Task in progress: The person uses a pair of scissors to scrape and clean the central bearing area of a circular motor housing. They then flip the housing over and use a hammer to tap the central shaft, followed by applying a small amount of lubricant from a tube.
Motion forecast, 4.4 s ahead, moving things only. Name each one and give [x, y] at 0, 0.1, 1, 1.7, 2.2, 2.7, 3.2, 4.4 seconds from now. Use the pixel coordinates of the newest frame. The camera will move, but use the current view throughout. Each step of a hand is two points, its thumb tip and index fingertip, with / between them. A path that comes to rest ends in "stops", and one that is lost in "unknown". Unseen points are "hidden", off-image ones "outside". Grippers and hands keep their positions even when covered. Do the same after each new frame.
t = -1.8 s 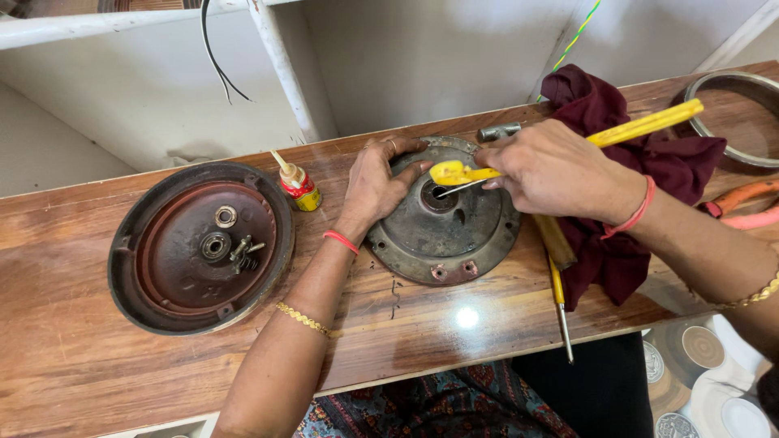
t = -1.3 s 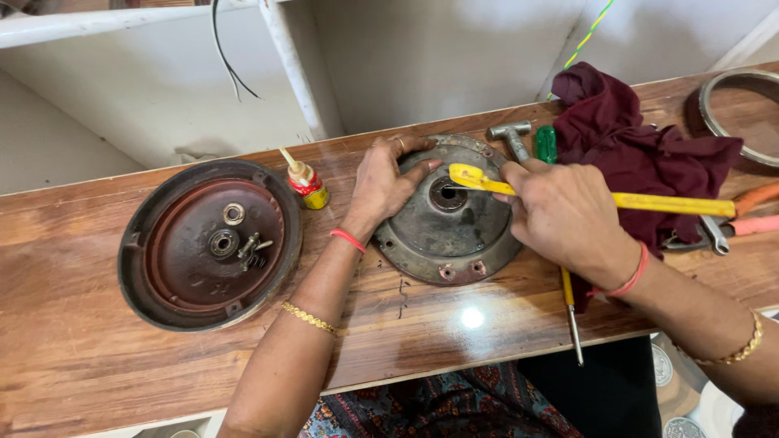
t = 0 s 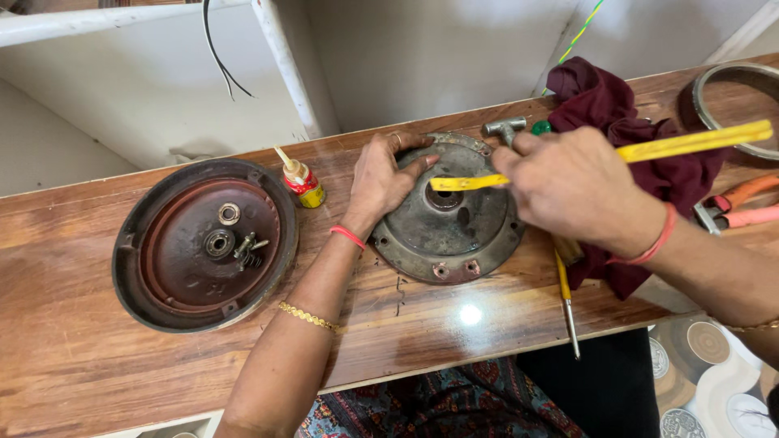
yellow-handled scissors: [560, 168] [560, 181] [561, 146] [557, 144] [545, 168] [543, 170] [541, 168] [533, 170]
left hand: [437, 161]/[428, 142] [436, 159]/[426, 140] [433, 159]/[425, 140] [440, 223]/[439, 172] [447, 217]/[439, 193] [461, 215]/[449, 194] [457, 215]/[445, 192] [430, 180]/[411, 182]
right hand: [513, 180]/[516, 167] [514, 188]/[510, 172] [505, 173]/[526, 157] [520, 154]/[523, 130] [505, 177]/[507, 154] [505, 181]/[507, 154] [506, 180]/[505, 153] [498, 182]/[500, 158]

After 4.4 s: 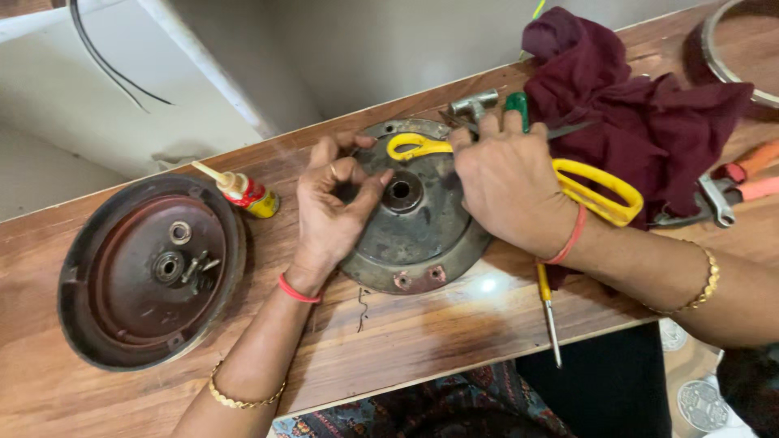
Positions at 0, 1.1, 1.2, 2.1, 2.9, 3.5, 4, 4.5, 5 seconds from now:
yellow-handled scissors: [511, 161] [599, 129] stops
wooden-handled hammer: [476, 107] [476, 107] [476, 107] [476, 107] [476, 107] [476, 107] [505, 177] [529, 179] [569, 231]
steel spanner with ring end: [714, 200] hidden hidden hidden [476, 158] [321, 126] [347, 150] [355, 165] [359, 176]
left hand: [394, 181]/[372, 186] [384, 174]/[369, 154] [382, 175]/[369, 155] [378, 178]/[371, 160] [404, 176]/[398, 141] [325, 113]/[321, 116] [348, 140]/[342, 140] [364, 153]/[356, 141] [366, 162]/[359, 153]
right hand: [474, 176]/[474, 148] [589, 125]/[589, 106] [578, 122]/[585, 93] [704, 199]/[715, 189] [559, 208]/[563, 216] [496, 184]/[511, 141] [509, 220]/[516, 149] [520, 195]/[524, 152] [617, 248]/[538, 211]

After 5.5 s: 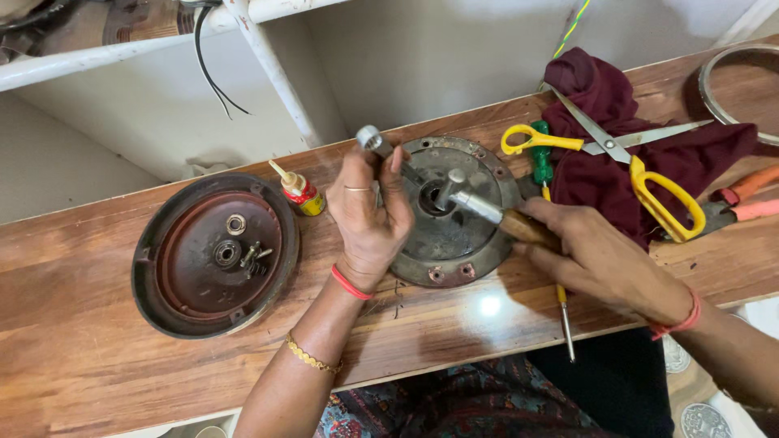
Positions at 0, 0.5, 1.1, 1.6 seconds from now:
wooden-handled hammer: [523, 226] [502, 211] [573, 174] [600, 183]
steel spanner with ring end: [399, 164] [386, 154] [442, 185] [491, 214]
left hand: [393, 153]/[391, 146] [383, 143]/[380, 138] [440, 176]/[438, 161] [480, 226]/[488, 196]
right hand: [527, 251]/[520, 221] [510, 233]/[503, 191] [558, 206]/[566, 160] [595, 226]/[606, 178]

